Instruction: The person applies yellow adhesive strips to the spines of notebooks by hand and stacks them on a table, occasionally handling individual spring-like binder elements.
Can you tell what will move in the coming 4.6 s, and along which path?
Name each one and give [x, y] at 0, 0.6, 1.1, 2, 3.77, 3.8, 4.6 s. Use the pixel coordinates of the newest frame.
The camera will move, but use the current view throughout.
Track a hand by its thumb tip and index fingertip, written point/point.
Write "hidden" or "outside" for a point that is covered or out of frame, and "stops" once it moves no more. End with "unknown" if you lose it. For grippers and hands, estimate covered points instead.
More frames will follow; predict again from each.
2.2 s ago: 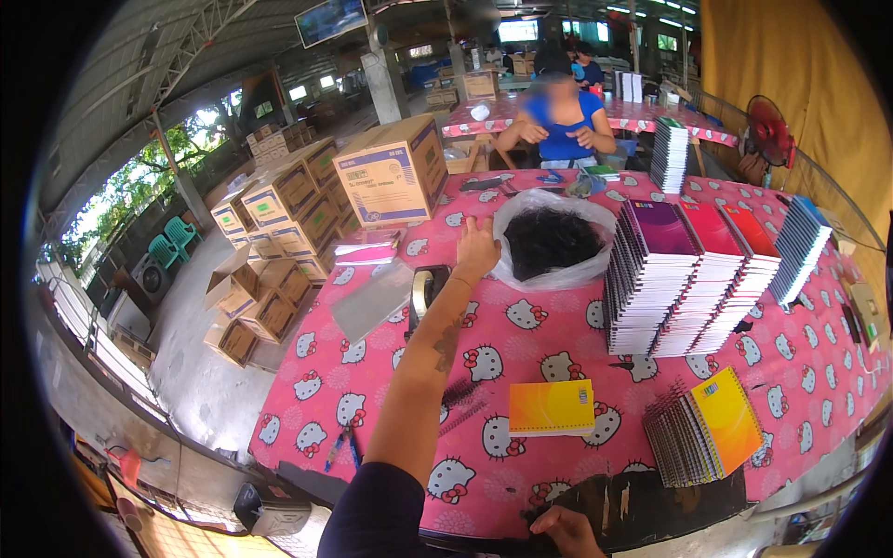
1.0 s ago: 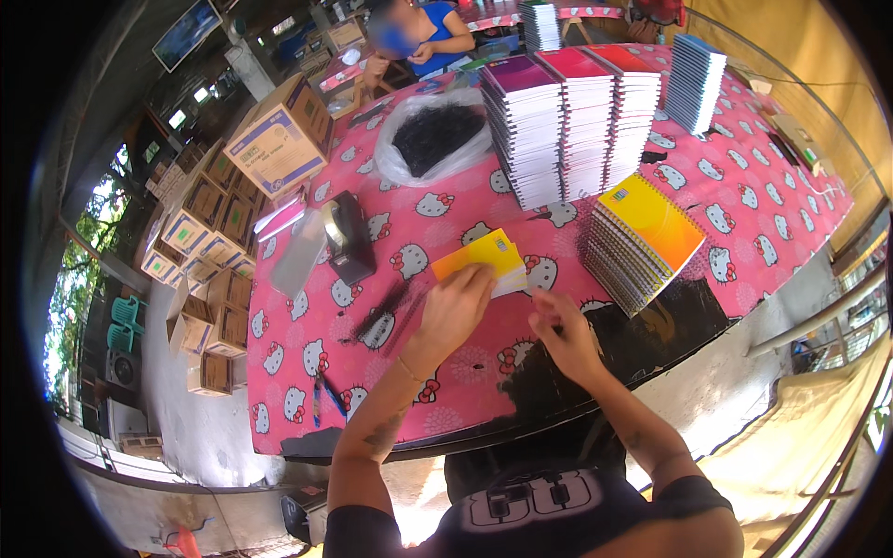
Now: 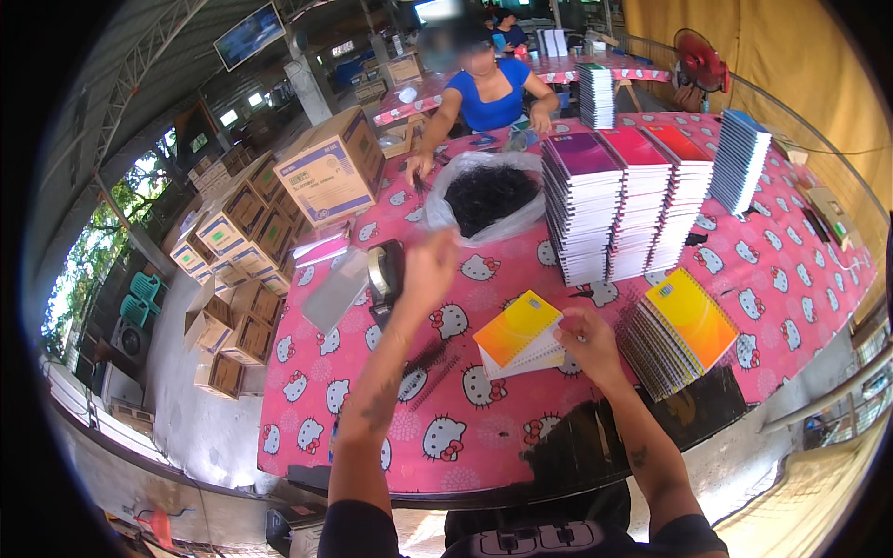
yellow-orange notebook: [518, 329] [515, 344] [515, 335] [517, 326] [516, 328] [516, 328] [516, 287]
bunch of black spiral coils: hidden [405, 178] [405, 185] [471, 425] [467, 444] [467, 444] [478, 428]
left hand: [455, 250]/[457, 238] [423, 196]/[422, 187] [399, 166]/[402, 166] [479, 399]/[474, 379] [452, 307]/[466, 293] [451, 309]/[465, 294] [493, 444]/[461, 418]
right hand: [558, 332]/[562, 314] [563, 339]/[565, 322] [561, 335]/[562, 318] [563, 326]/[560, 311] [560, 350]/[559, 332] [560, 349]/[558, 333] [553, 277]/[554, 273]

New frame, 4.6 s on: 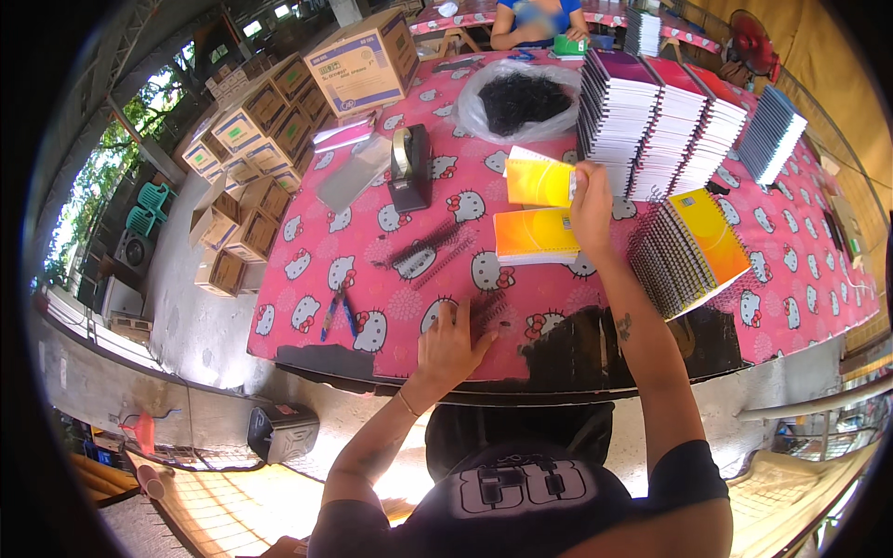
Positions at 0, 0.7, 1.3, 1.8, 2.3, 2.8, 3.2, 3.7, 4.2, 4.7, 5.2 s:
yellow-orange notebook: [541, 180] [579, 313] [560, 339] [564, 329] [576, 334] [553, 330] [577, 317] [560, 322] [544, 321] [542, 319] [551, 318]
bunch of black spiral coils: [481, 312] [479, 307] [466, 317] [466, 317] [477, 310] [438, 289] stops
black spiral coil: hidden hidden hidden hidden hidden hidden [477, 323] [478, 309] [506, 319] [454, 294] [472, 301]
left hand: [493, 336]/[465, 302] [486, 338]/[473, 308] [531, 351]/[555, 320] [535, 342]/[558, 313] [481, 315]/[473, 285] [481, 309]/[476, 281] [496, 350]/[501, 331] [489, 325]/[486, 296] [518, 339]/[537, 301] [474, 293]/[476, 268] [491, 310]/[497, 295]
right hand: [580, 173]/[581, 169] [628, 302]/[630, 295] [599, 335]/[604, 333] [579, 335]/[596, 315] [585, 341]/[594, 328] [567, 338]/[563, 319] [585, 329]/[584, 310] [570, 335]/[568, 315] [549, 332]/[545, 310] [553, 328]/[550, 311] [558, 328]/[556, 311]

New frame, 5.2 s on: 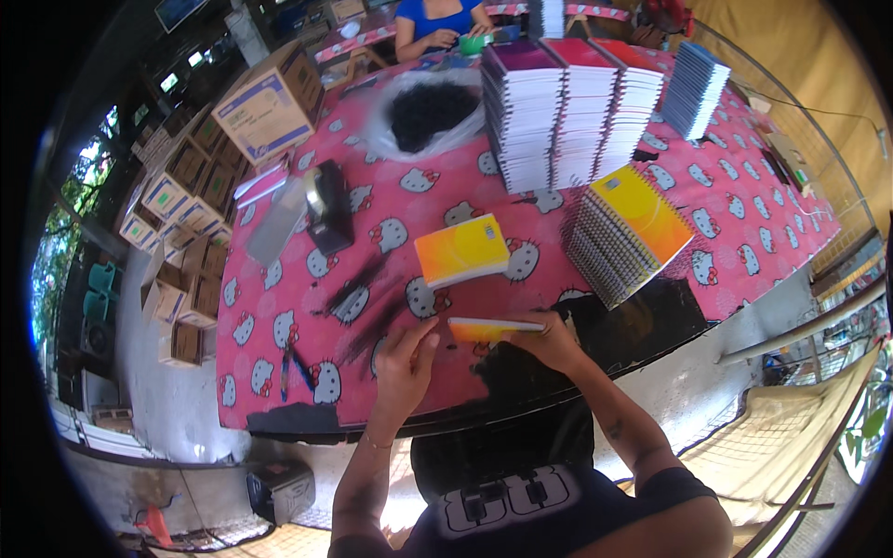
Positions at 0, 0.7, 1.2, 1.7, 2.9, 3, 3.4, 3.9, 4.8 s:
yellow-orange notebook: [495, 329] [496, 328] [494, 328] [496, 331] [486, 340] [488, 339] [481, 344] [491, 341] [496, 346]
black spiral coil: [409, 335] [406, 323] [415, 320] [431, 311] [455, 331] [459, 331] [466, 340] [472, 333] [494, 342]
left hand: [431, 339]/[433, 323] [430, 326]/[429, 320] [446, 330]/[443, 313] [487, 352]/[453, 308] [501, 365]/[464, 317] [501, 365]/[465, 318] [510, 357]/[469, 308] [492, 359]/[484, 319] [500, 358]/[496, 344]
right hand: [505, 337]/[498, 321] [504, 336]/[498, 320] [505, 336]/[497, 320] [502, 334]/[494, 320] [494, 347]/[484, 329] [495, 348]/[484, 330] [485, 350]/[475, 330] [485, 355]/[475, 340] [508, 359]/[506, 339]

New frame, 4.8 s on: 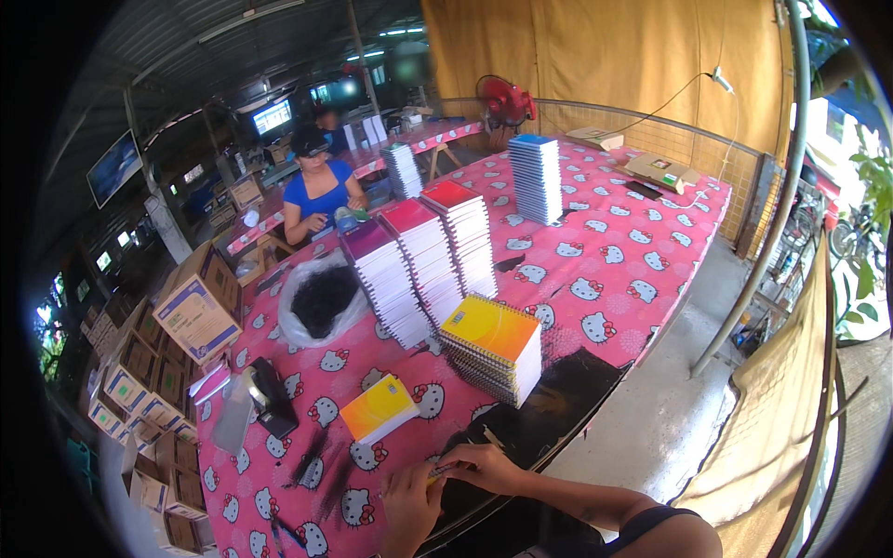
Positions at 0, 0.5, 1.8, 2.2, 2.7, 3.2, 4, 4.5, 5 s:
yellow-orange notebook: [435, 470] hidden [433, 479] [485, 303] [496, 323] stops
yellow-orange notebook: [378, 407] [378, 407] [378, 407] [378, 407] [379, 401] [452, 460] [449, 455] stops
black spiral coil: [433, 467] [447, 464] [430, 464] [470, 331] [481, 341] stops
black spiral coil: hidden hidden hidden hidden hidden hidden [339, 477] [336, 475] [366, 480]
left hand: [442, 478]/[434, 469] [445, 475]/[438, 470] [436, 475]/[436, 465] [474, 356]/[485, 340] [393, 415]/[388, 400] [437, 472]/[423, 451] [350, 477]/[340, 470] [354, 472]/[343, 466] [391, 475]/[389, 471]
right hand: [450, 477]/[441, 462] [461, 457]/[462, 452] [446, 469]/[450, 455] [530, 344]/[544, 290] [594, 380]/[604, 337] [460, 461]/[457, 437] [458, 458]/[447, 448] stops

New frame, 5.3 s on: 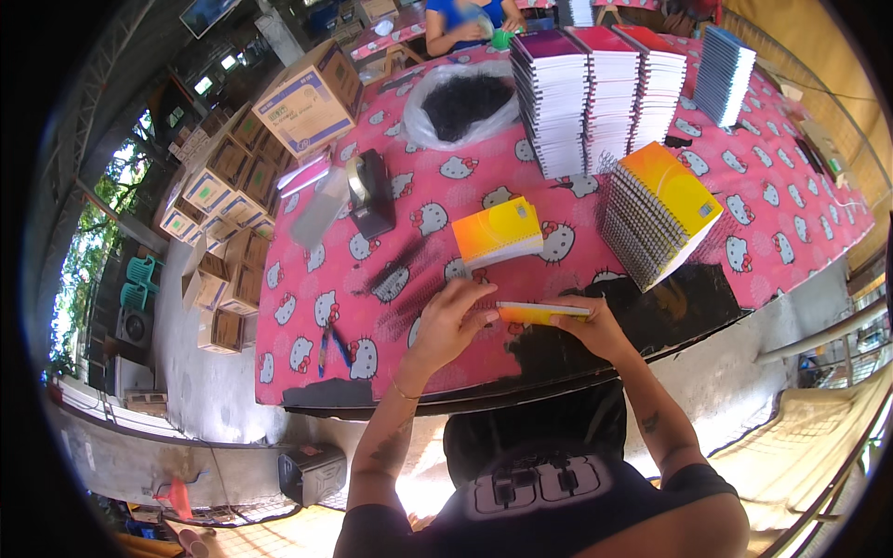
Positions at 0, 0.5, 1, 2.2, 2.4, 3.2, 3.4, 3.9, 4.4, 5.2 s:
yellow-orange notebook: [543, 314] [543, 325] [544, 329] [549, 323] [542, 324] [532, 317] [533, 315] [519, 316] [540, 324] [599, 226]
black spiral coil: [463, 300] [471, 295] [496, 302] [503, 305] [509, 304] [512, 306] [515, 306] [521, 306] [533, 316] [605, 239]
left hand: [488, 305]/[490, 295] [508, 304]/[500, 294] [531, 330]/[496, 284] [529, 328]/[506, 289] [542, 344]/[498, 291] [549, 341]/[529, 292] [557, 354]/[527, 299] [565, 358]/[543, 303] [544, 325]/[540, 313] [617, 258]/[617, 220]
right hand: [553, 321]/[544, 305] [552, 326]/[543, 309] [546, 326]/[539, 310] [552, 324]/[540, 307] [544, 323]/[535, 307] [534, 327]/[526, 312] [536, 326]/[528, 311] [536, 325]/[531, 315] [547, 332]/[544, 311] [629, 317]/[672, 237]

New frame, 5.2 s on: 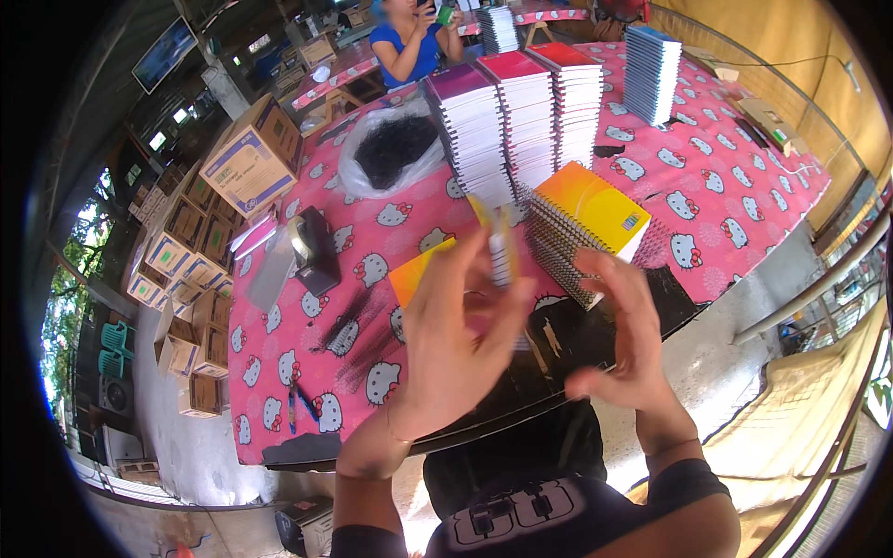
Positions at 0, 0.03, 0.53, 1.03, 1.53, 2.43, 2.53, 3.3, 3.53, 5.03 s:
yellow-orange notebook: [502, 265] [543, 274] [582, 198] stops
yellow-orange notebook: [417, 273] [417, 273] [417, 273] [429, 274] [422, 272] [486, 342] [492, 349] [486, 347] [485, 345] [511, 356]
black spiral coil: [505, 279] [549, 288] [569, 174] [563, 218] stops
black spiral coil: hidden hidden hidden hidden hidden hidden hidden [404, 362] [394, 352] [450, 337]
left hand: [526, 294]/[520, 255] [560, 278]/[547, 235] [491, 136]/[485, 119] [426, 304]/[428, 288] [420, 290]/[423, 283] [460, 345]/[471, 327] [471, 355]/[475, 329] [431, 364]/[428, 349] [421, 354]/[420, 342] [500, 378]/[463, 333]
right hand: [553, 346]/[583, 260] [562, 350]/[598, 245] [604, 219]/[606, 175] [561, 261]/[553, 227] [488, 313]/[487, 279] [502, 334]/[499, 292] [509, 353]/[509, 324] [499, 350]/[493, 338] [500, 348]/[493, 337] [513, 353]/[504, 340]

